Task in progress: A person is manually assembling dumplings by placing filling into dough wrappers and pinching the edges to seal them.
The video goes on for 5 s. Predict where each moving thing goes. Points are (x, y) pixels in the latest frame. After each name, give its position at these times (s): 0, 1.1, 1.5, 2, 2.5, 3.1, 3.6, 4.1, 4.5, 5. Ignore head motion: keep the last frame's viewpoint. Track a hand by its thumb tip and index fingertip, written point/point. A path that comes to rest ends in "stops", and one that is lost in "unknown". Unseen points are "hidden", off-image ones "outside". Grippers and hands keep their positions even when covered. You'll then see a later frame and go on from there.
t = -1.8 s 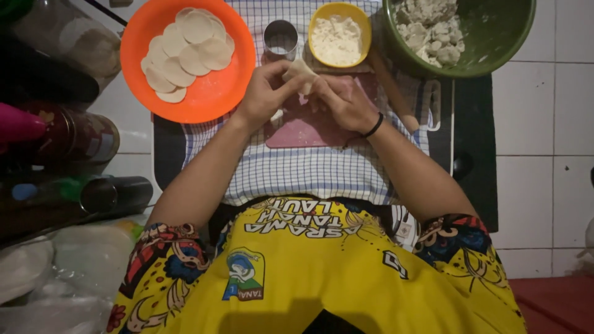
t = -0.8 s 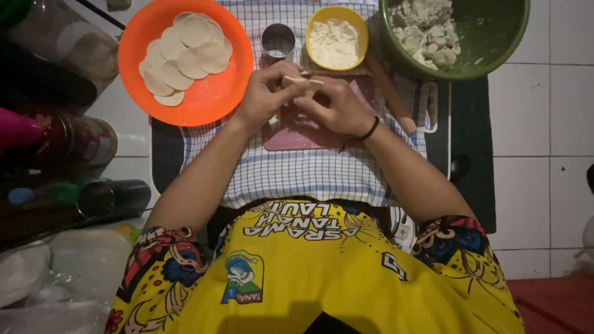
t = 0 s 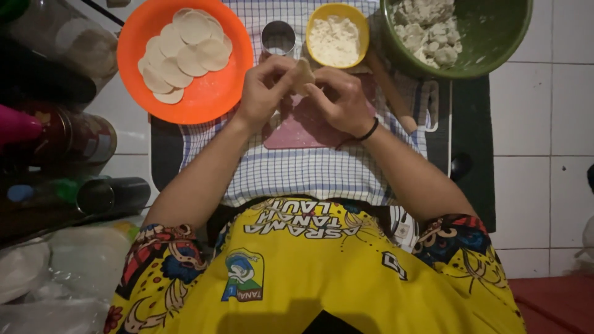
left hand: (297, 73)/(298, 75) (300, 87)/(301, 85) (301, 90)/(297, 85) (301, 84)/(297, 78) (302, 78)/(299, 58) (299, 77)/(299, 66) (296, 75)/(298, 75) (303, 83)/(305, 82) (291, 71)/(294, 69) (301, 79)/(297, 73)
right hand: (309, 90)/(308, 81) (307, 92)/(311, 86) (302, 96)/(313, 54) (305, 94)/(306, 71) (307, 85)/(309, 70) (307, 85)/(304, 72) (302, 90)/(305, 76) (309, 91)/(301, 85) stops

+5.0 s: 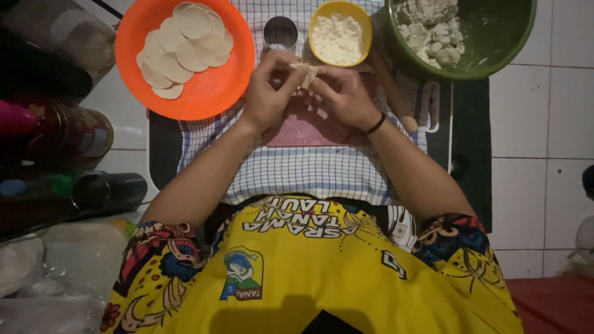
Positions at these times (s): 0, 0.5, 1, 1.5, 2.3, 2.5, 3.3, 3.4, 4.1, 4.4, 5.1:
pale dough dumpling wrapper: (305, 74) (308, 72) (311, 74) (311, 79) (318, 85) (317, 90) (317, 79) (315, 79) (315, 79) (310, 86) (306, 85)
left hand: (304, 75)/(300, 69) (301, 72)/(303, 67) (302, 73)/(306, 70) (310, 81)/(315, 83) (311, 81)/(310, 88) (311, 83)/(311, 87) (313, 80)/(311, 83) (307, 81)/(306, 84) (310, 82)/(312, 83) (311, 83)/(303, 90) (307, 79)/(306, 82)
right hand: (313, 86)/(304, 76) (314, 79)/(305, 75) (314, 79)/(306, 76) (310, 90)/(305, 91) (305, 94)/(314, 107) (306, 101)/(314, 114) (306, 94)/(312, 104) (309, 95)/(308, 99) (309, 99)/(310, 104) (298, 107)/(313, 113) (303, 97)/(301, 102)

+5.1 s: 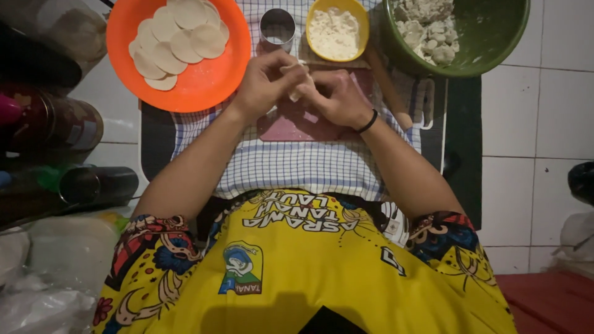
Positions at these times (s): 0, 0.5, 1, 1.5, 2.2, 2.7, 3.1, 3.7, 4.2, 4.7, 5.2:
left hand: (303, 73)/(302, 76) (303, 77)/(308, 68) (298, 72)/(300, 69) (299, 75)/(301, 69) (304, 79)/(303, 80) (302, 73)/(305, 69) (303, 72)/(301, 76) (303, 71)/(299, 77) (310, 80)/(301, 86) (299, 67)/(303, 68) (302, 72)/(308, 65)
right hand: (298, 91)/(296, 96) (314, 82)/(315, 92) (308, 83)/(310, 87) (307, 83)/(305, 83) (307, 95)/(303, 94) (307, 85)/(305, 87) (302, 92)/(303, 94) (301, 93)/(298, 91) (304, 93)/(299, 92) (307, 82)/(300, 83) (307, 84)/(302, 89)

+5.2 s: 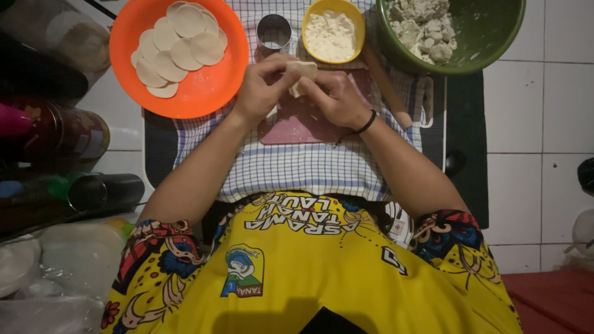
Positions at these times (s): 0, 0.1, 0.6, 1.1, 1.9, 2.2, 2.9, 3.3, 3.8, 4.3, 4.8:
left hand: (298, 74)/(304, 67) (296, 69)/(306, 64) (300, 75)/(309, 71) (300, 79)/(301, 83) (304, 81)/(305, 74) (300, 78)/(301, 79) (298, 75)/(300, 71) (296, 70)/(301, 65) (294, 70)/(300, 70) (297, 72)/(302, 68) (298, 74)/(300, 58)
right hand: (304, 86)/(300, 91) (304, 86)/(299, 93) (302, 90)/(302, 97) (303, 91)/(298, 93) (308, 81)/(307, 92) (310, 84)/(309, 95) (310, 79)/(310, 90) (306, 77)/(304, 69) (307, 77)/(304, 73) (309, 77)/(305, 64) (308, 79)/(312, 43)

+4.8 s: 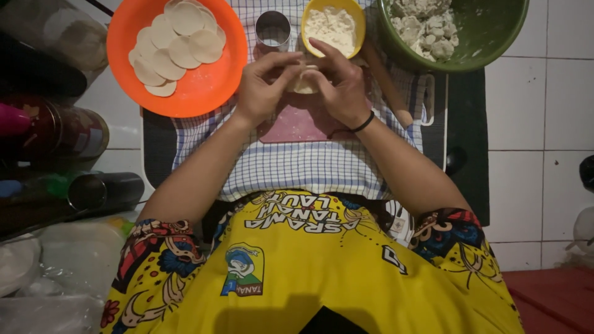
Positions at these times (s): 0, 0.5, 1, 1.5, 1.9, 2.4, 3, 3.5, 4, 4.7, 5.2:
left hand: (298, 72)/(300, 56) (291, 64)/(292, 54) (297, 70)/(298, 68) (294, 72)/(296, 72) (297, 73)/(300, 76) (295, 68)/(302, 71) (302, 84)/(307, 69) (300, 76)/(309, 76) (296, 79)/(303, 76) (296, 76)/(300, 75) (295, 74)/(298, 74)
right hand: (308, 76)/(312, 40) (306, 86)/(310, 37) (308, 80)/(311, 42) (308, 77)/(316, 57) (304, 83)/(306, 91) (308, 84)/(308, 93) (315, 74)/(312, 84) (312, 80)/(315, 88) (308, 79)/(312, 92) (310, 76)/(315, 91) (305, 86)/(300, 83)

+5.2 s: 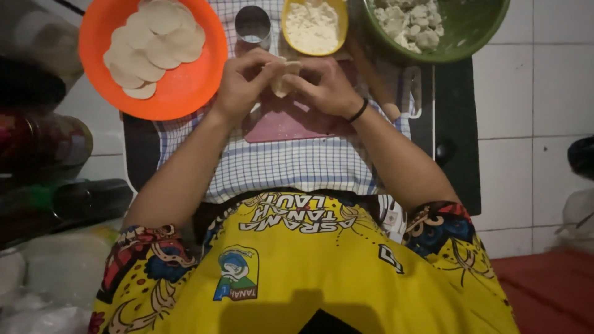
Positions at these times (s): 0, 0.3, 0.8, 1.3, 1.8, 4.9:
left hand: (278, 69)/(282, 70) (289, 77)/(288, 76) (285, 75)/(284, 53) (279, 69)/(284, 62) (276, 67)/(278, 63) unknown
right hand: (290, 82)/(284, 78) (290, 87)/(293, 88) (285, 92)/(298, 100) (284, 90)/(285, 94) (284, 88)/(288, 97) (280, 91)/(294, 99)

